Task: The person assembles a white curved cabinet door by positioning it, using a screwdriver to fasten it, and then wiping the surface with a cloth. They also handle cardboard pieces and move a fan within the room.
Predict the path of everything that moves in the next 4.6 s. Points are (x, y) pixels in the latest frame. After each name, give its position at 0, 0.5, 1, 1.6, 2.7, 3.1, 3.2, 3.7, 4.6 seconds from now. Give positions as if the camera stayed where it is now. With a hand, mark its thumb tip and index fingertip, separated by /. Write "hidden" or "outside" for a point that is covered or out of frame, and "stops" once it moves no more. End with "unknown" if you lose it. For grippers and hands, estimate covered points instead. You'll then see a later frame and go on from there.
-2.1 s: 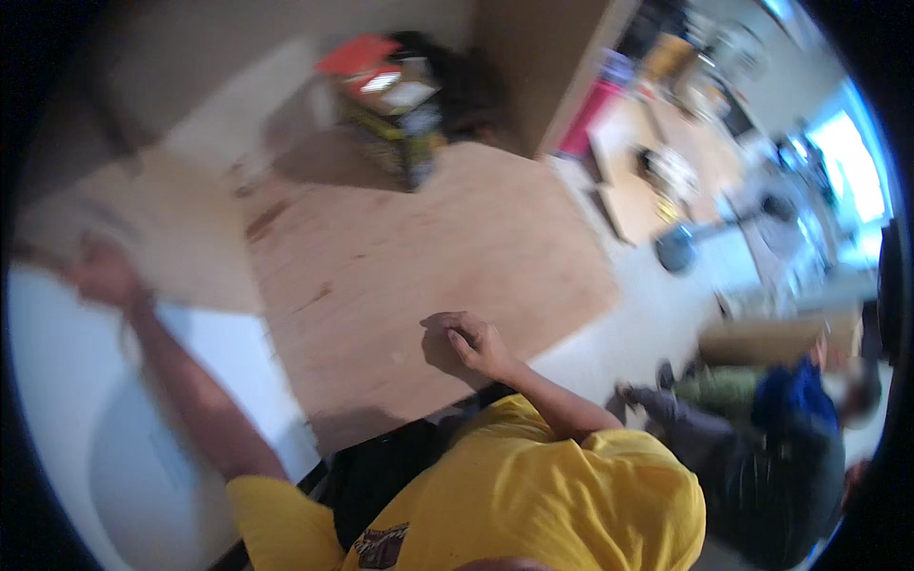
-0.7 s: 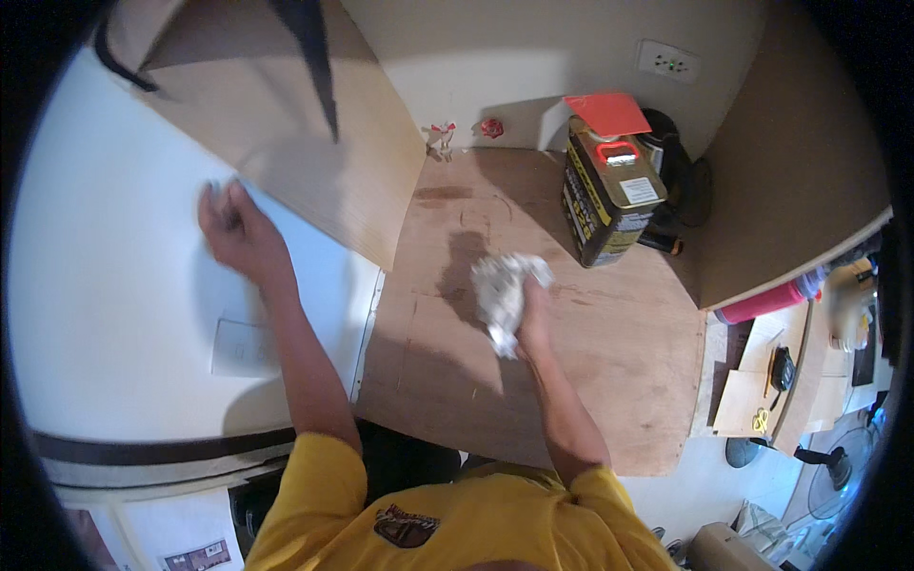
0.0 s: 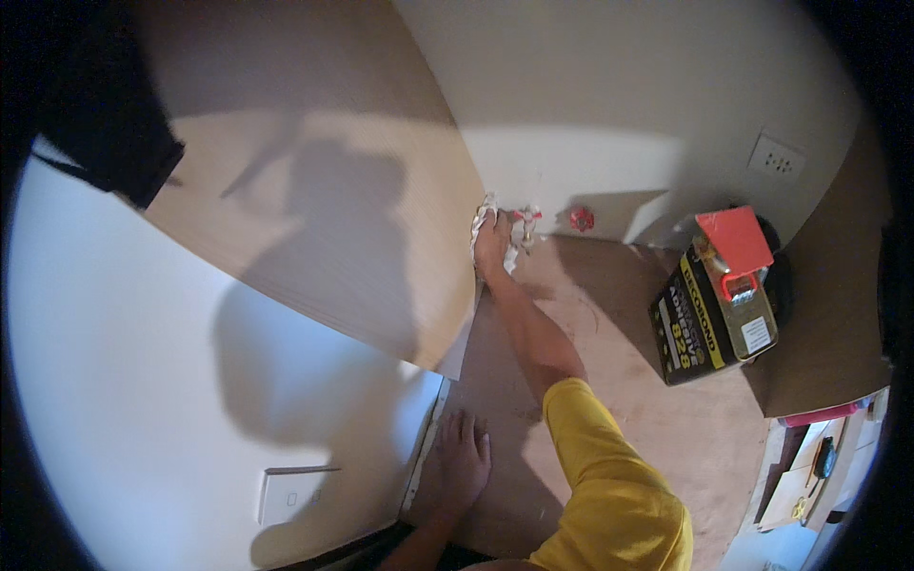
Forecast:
white wiping cloth: (488, 228) (347, 18) outside (330, 9) (347, 213) (356, 227) (336, 216) (375, 249) (423, 287)
right hand: (480, 208)/(487, 205) outside outside outside (302, 251)/(292, 198) (316, 264)/(297, 226) (292, 250)/(271, 215) (129, 112)/(120, 91) (387, 290)/(404, 253)

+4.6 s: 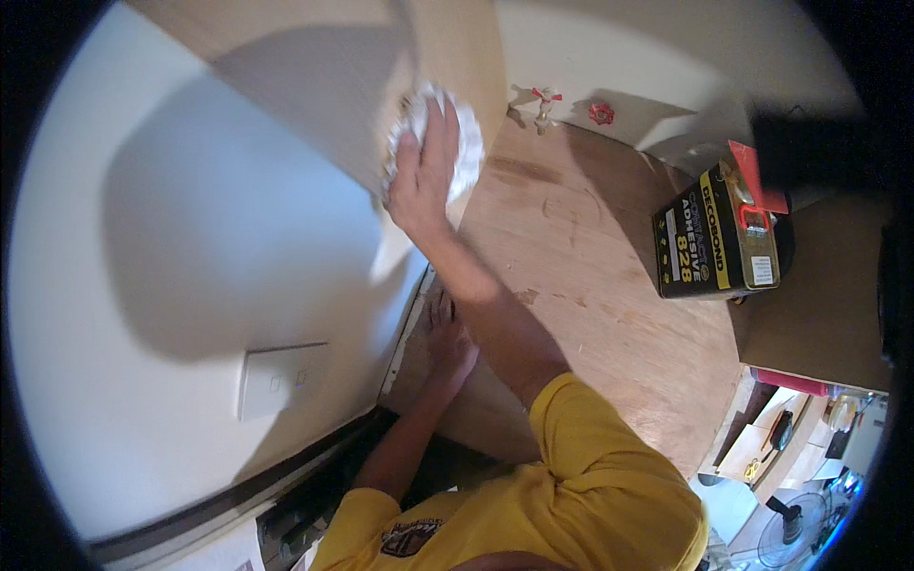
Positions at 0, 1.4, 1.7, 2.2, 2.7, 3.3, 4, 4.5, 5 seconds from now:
white wiping cloth: (436, 146) (590, 307) (593, 326) stops
narrow plywood board: (797, 440) (797, 440) (797, 440) (797, 440) (797, 428) (788, 512) (536, 341) (466, 289) (463, 298)
left hand: (477, 319)/(460, 292) (451, 315)/(444, 292) (435, 301)/(430, 281) (447, 322)/(442, 302) (489, 355)/(467, 332) (479, 341)/(468, 323) (467, 486)/(469, 477) (464, 481)/(465, 468) (464, 481)/(465, 466)
right hand: (407, 136)/(432, 99) (572, 304)/(582, 279) (547, 407)/(563, 377) (669, 467)/(680, 455) (774, 460)/(783, 467) (753, 536)/(752, 518) (549, 368)/(580, 342) (480, 322)/(515, 301) (488, 332)/(520, 310)

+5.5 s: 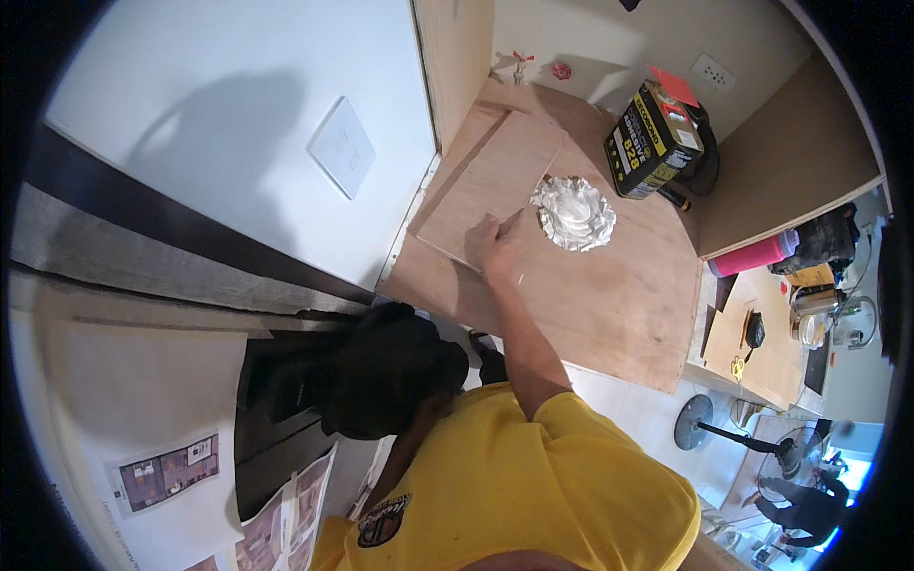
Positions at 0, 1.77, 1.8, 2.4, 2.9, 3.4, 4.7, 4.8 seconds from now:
narrow plywood board: (493, 186) (481, 171) (474, 167) (477, 95) (474, 139) (482, 54) (491, 37) (543, 36)
left hand: (450, 405)/(450, 396) (429, 321)/(423, 308) (426, 317)/(420, 305) (460, 280)/(435, 261) (481, 282)/(457, 256) (482, 280)/(458, 254) (473, 287)/(451, 262) (474, 289)/(451, 264)
right hand: (480, 219)/(507, 208) (470, 193)/(490, 189) (468, 190)/(489, 187) (460, 134)/(498, 114) (462, 178)/(499, 158) (481, 110)/(515, 82) (491, 118)/(512, 106) (510, 110)/(534, 102)

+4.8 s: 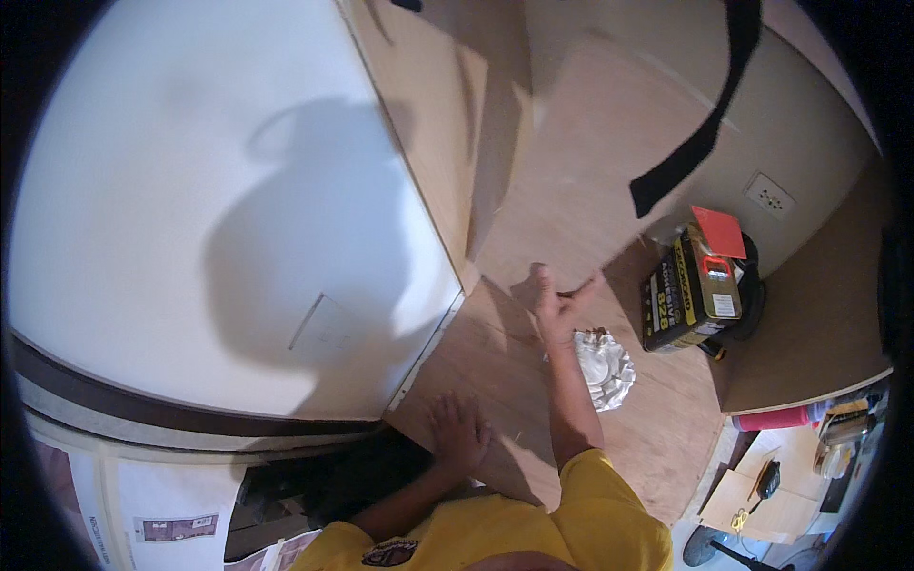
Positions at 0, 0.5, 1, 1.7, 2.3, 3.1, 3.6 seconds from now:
narrow plywood board: (588, 178) (489, 139) (497, 121) (483, 80) (521, 80) (462, 45) (484, 35)
left hand: (488, 426)/(471, 398) (495, 408)/(482, 380) (496, 401)/(485, 375) (497, 403)/(485, 374) (499, 400)/(487, 374) (493, 404)/(483, 377) (493, 405)/(482, 377)
right hand: (543, 266)/(574, 254) (508, 221)/(539, 195) (520, 194)/(541, 179) (504, 125)/(541, 89) (521, 121)/(552, 105) (479, 131)/(524, 80) (497, 119)/(556, 29)

